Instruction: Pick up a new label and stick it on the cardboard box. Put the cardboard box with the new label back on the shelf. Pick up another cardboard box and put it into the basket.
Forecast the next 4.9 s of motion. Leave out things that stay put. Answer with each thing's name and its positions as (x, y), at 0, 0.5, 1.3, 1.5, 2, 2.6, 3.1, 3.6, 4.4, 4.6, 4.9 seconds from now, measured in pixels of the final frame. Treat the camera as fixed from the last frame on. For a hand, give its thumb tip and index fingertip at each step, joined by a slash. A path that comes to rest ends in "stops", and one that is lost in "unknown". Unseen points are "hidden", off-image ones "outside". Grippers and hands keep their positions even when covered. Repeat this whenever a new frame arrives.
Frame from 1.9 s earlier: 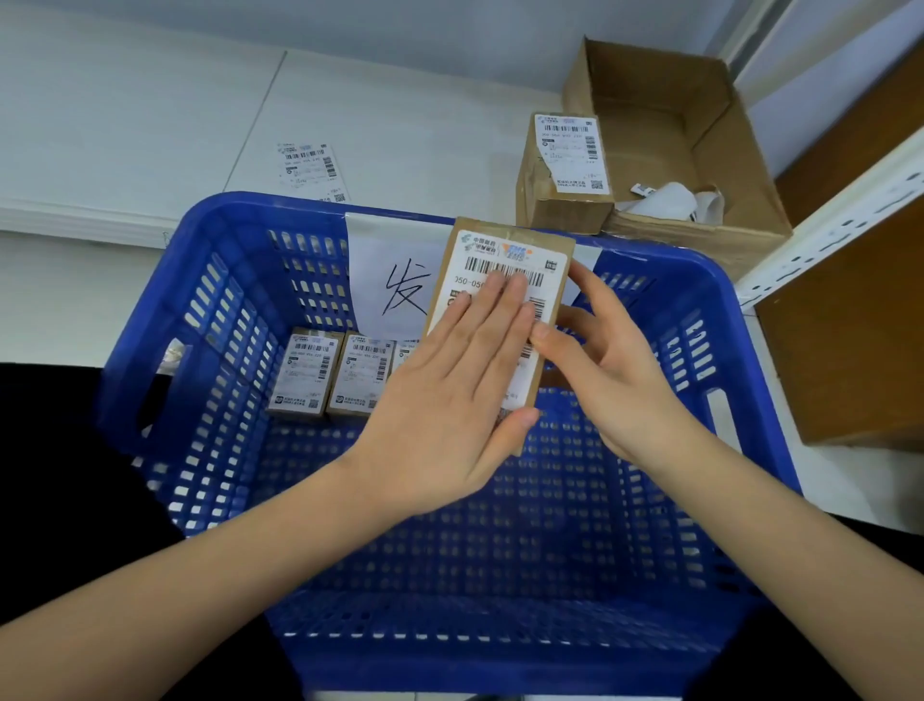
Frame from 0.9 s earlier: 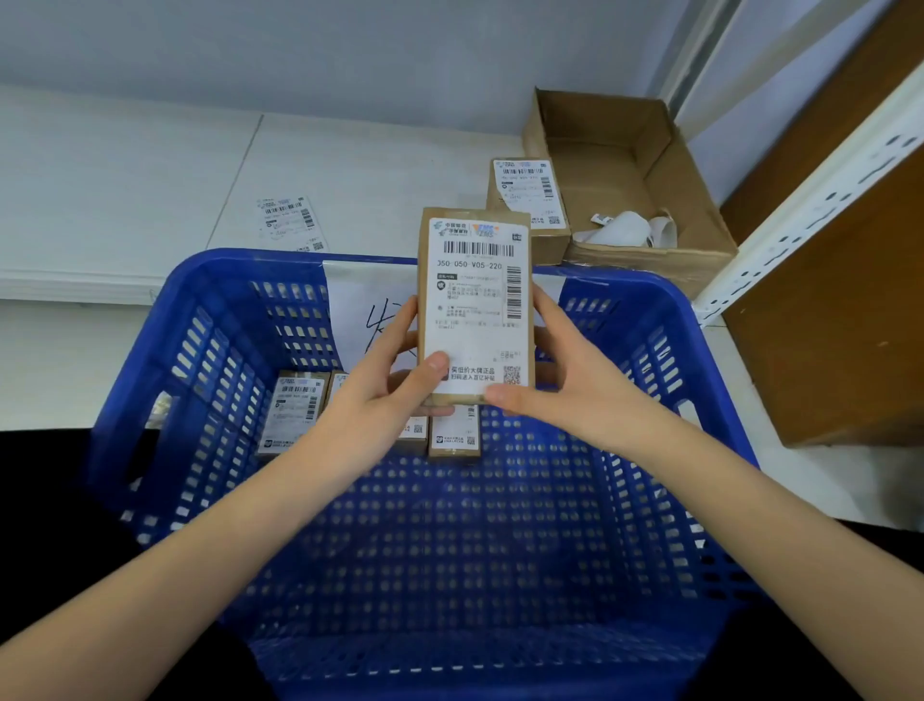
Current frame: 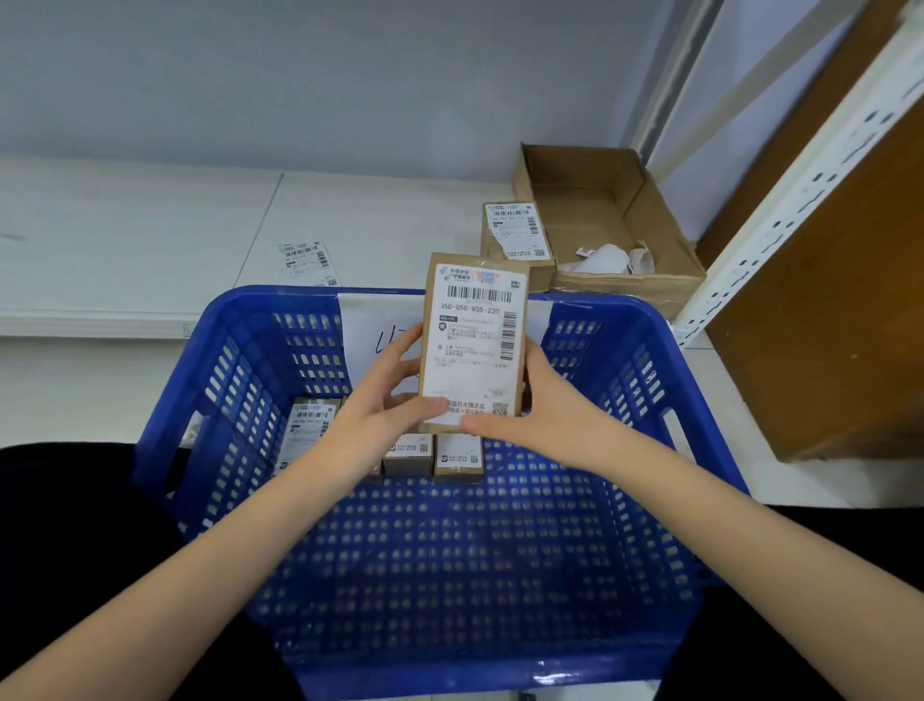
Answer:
small cardboard box with shipping label: (475, 343) (461, 294) (409, 209) (405, 228) (390, 250) stops
worn taped cardboard box: (518, 241) (518, 241) (506, 228) (508, 233) (505, 234) (467, 225) (472, 349) (476, 404) (484, 409) stops
old white shipping label: (518, 231) (518, 231) (504, 211) (507, 217) (496, 220) (463, 208) (469, 341) (470, 402) (478, 404) (478, 404) (481, 396)
left hand: (452, 398)/(430, 320) (514, 313)/(424, 281) (440, 214)/(377, 188) (434, 233)/(376, 213) (414, 251)/(361, 242) (433, 234)/(391, 173) (445, 386)/(436, 277) (444, 460)/(429, 332) (453, 478)/(431, 376) (451, 475)/(429, 378) (456, 470)/(429, 373)
right hand: (459, 420)/(493, 321) (445, 369)/(484, 308) (472, 229)/(506, 207) (477, 244)/(517, 219) (469, 249)/(505, 215) (455, 255)/(481, 188) (493, 399)/(466, 305) (497, 453)/(465, 372) (451, 465)/(460, 430) (450, 461)/(460, 430) (458, 442)/(470, 435)

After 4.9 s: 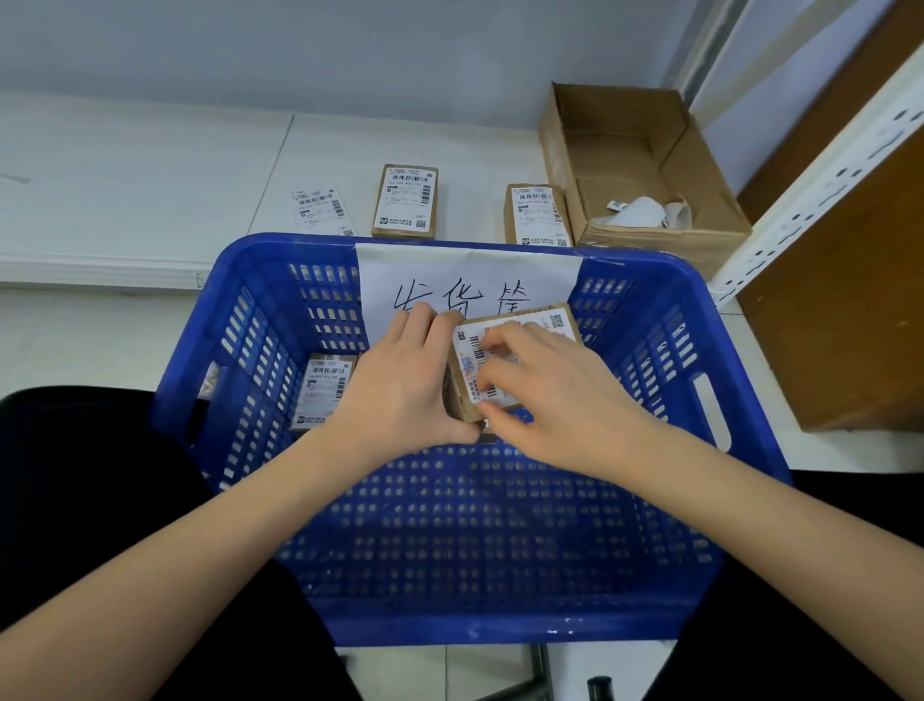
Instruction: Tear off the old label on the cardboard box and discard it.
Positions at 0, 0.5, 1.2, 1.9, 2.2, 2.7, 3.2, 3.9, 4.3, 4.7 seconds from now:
worn taped cardboard box: (514, 361) (520, 362) (532, 342) (528, 374) (536, 362) (539, 363) (532, 358) (539, 351) (541, 350) (534, 375)
old white shipping label: (511, 353) (520, 346) (534, 325) (536, 345) (546, 339) (549, 330) (546, 324) (555, 330) (559, 330) (555, 357)
left hand: (483, 428)/(455, 328) (490, 425)/(461, 333) (490, 403)/(473, 303) (481, 439)/(483, 331) (481, 425)/(485, 314) (488, 429)/(487, 313) (485, 423)/(480, 311) (489, 423)/(478, 307) (488, 420)/(471, 305) (498, 437)/(457, 332)
right hand: (486, 400)/(498, 394) (465, 408)/(508, 413) (495, 365)/(509, 376) (480, 371)/(497, 382) (494, 364)/(518, 379) (486, 348)/(514, 360) (492, 341)/(517, 364) (511, 332)/(537, 361) (513, 332)/(538, 366) (482, 354)/(512, 381)

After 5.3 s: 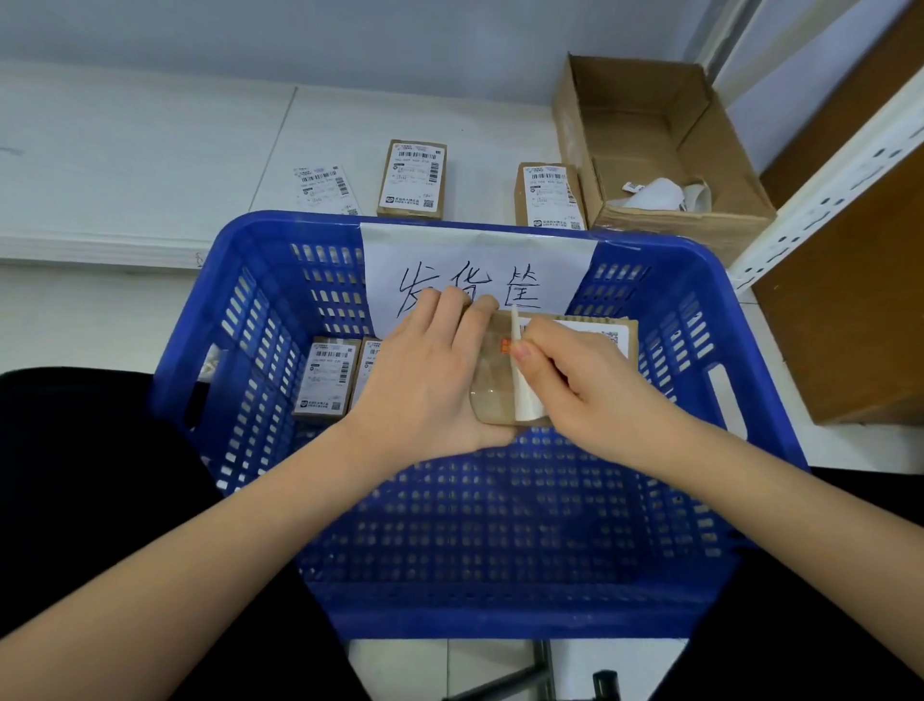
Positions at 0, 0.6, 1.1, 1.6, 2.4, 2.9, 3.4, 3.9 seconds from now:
worn taped cardboard box: (531, 369) (515, 325) (513, 346) (511, 340) (516, 363) (506, 337) (515, 348) (510, 345)
old white shipping label: (556, 354) (539, 317) (535, 346) (530, 341) (542, 357) (537, 324) (544, 343) (530, 331)
left hand: (519, 417)/(478, 309) (512, 373)/(445, 273) (500, 400)/(441, 298) (502, 390)/(439, 288) (504, 405)/(463, 304) (488, 385)/(447, 285) (511, 382)/(459, 294) (504, 381)/(444, 297)
right hand: (508, 344)/(539, 377) (554, 295)/(561, 340) (541, 321)/(512, 291) (563, 344)/(506, 336) (533, 359)/(545, 372) (525, 330)/(531, 338) (537, 336)/(548, 321) (517, 332)/(512, 330)

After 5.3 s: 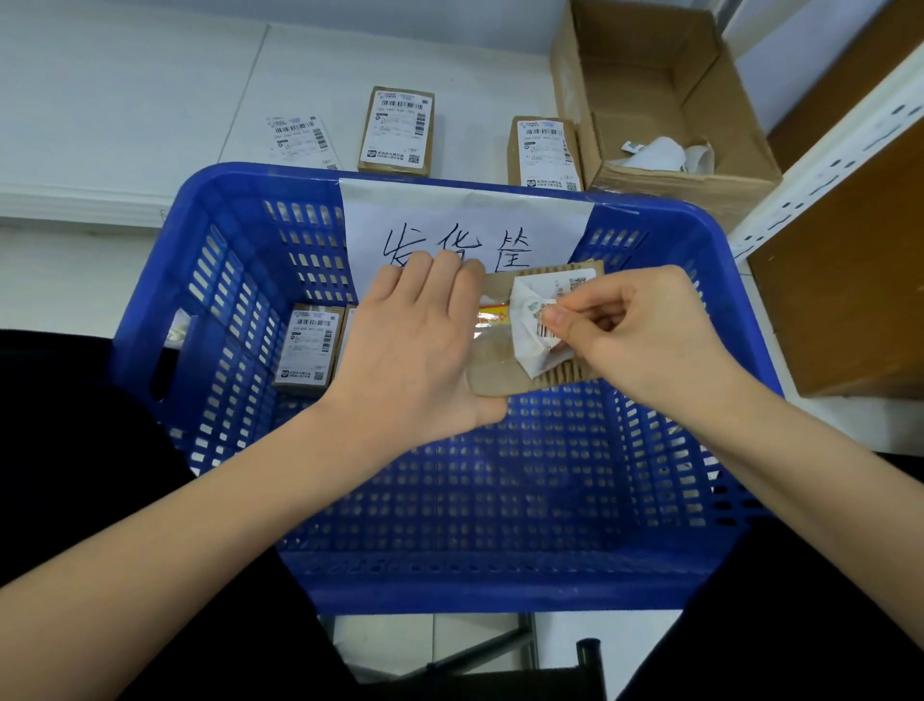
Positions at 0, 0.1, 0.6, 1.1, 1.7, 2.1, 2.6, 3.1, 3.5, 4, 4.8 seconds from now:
worn taped cardboard box: (508, 331) (507, 329) (510, 334) (505, 334) (496, 328) (495, 329) (488, 313) (490, 333) (490, 332) (499, 337) (495, 326)
old white shipping label: (543, 319) (545, 318) (552, 324) (557, 322) (541, 313) (537, 312) (528, 296) (527, 315) (526, 319) (535, 322) (530, 311)
left hand: (497, 383)/(455, 293) (492, 383)/(452, 291) (481, 387)/(446, 293) (478, 382)/(439, 293) (488, 381)/(429, 305) (487, 379)/(429, 307) (487, 367)/(419, 293) (488, 377)/(429, 309) (484, 381)/(427, 310) (485, 383)/(436, 310) (487, 371)/(426, 301)
right hand: (540, 306)/(537, 311) (546, 304)/(542, 310) (572, 304)/(565, 313) (589, 300)/(588, 315) (565, 298)/(548, 313) (559, 287)/(564, 286) (566, 261)/(533, 284) (518, 321)/(508, 321) (524, 317)/(528, 317) (535, 307)/(542, 315) (553, 324)/(542, 301)

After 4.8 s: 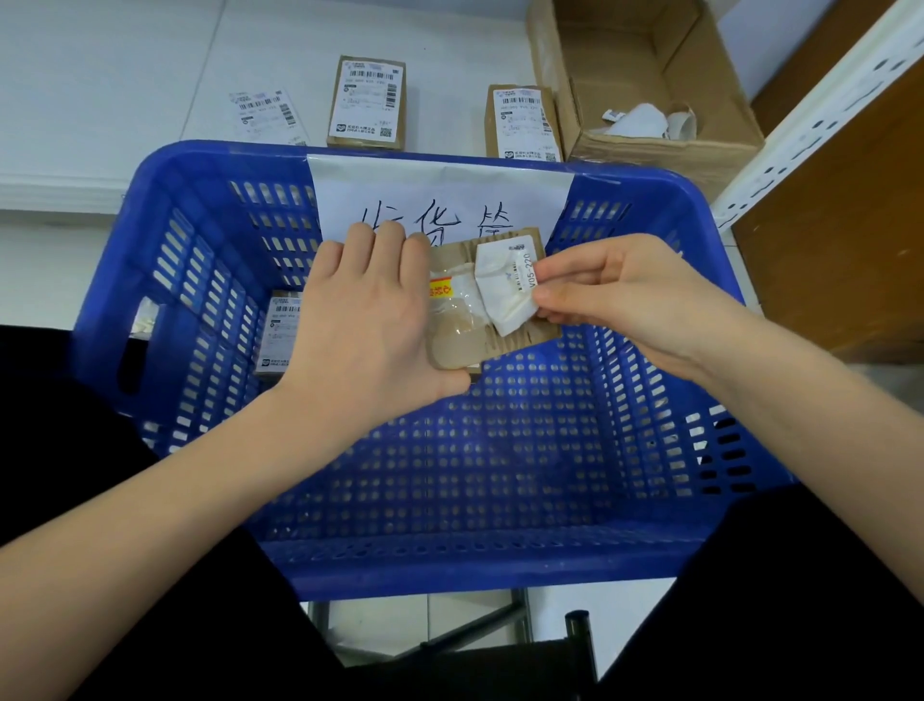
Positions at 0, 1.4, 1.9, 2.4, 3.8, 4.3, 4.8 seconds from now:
worn taped cardboard box: (471, 302) (469, 316) (469, 324) (466, 329) (475, 332) (485, 347) (475, 337)
old white shipping label: (507, 285) (504, 299) (502, 307) (503, 311) (513, 315) (519, 340) (502, 323)
left hand: (463, 349)/(399, 279) (457, 366)/(409, 293) (446, 391)/(406, 302) (446, 391)/(409, 307) (450, 397)/(417, 301) (461, 410)/(435, 301) (454, 393)/(428, 296)
right hand: (531, 297)/(519, 274) (514, 276)/(502, 296) (489, 305)/(499, 340) (496, 296)/(505, 334) (496, 306)/(510, 329) (504, 307)/(517, 323) (482, 318)/(492, 312)

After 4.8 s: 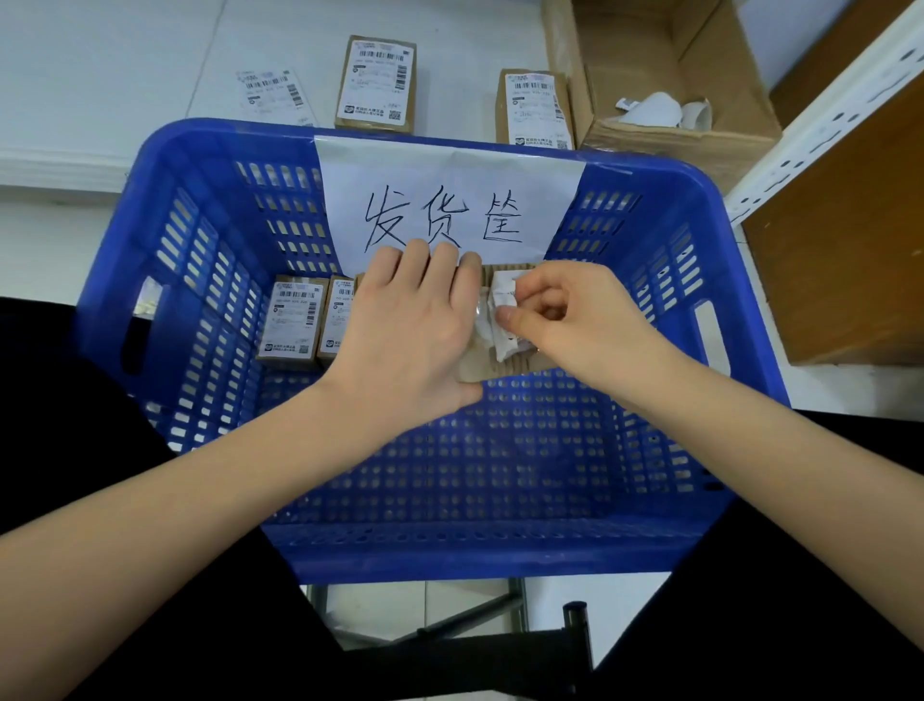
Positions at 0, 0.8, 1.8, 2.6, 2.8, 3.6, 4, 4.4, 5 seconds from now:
old white shipping label: (510, 312) (540, 325) (519, 302) (519, 299) (524, 298) (519, 305) (527, 309) (547, 301) (559, 298)
left hand: (458, 382)/(436, 283) (461, 389)/(428, 298) (467, 384)/(424, 291) (462, 371)/(422, 293) (467, 375)/(427, 291) (474, 400)/(431, 287) (474, 395)/(436, 292) (482, 382)/(444, 276) (479, 383)/(445, 270)
right hand: (489, 306)/(500, 301) (550, 311)/(561, 306) (508, 287)/(533, 306) (505, 284)/(532, 300) (511, 271)/(515, 288) (516, 278)/(520, 297) (511, 293)/(520, 306) (539, 282)/(553, 297) (558, 281)/(573, 294)

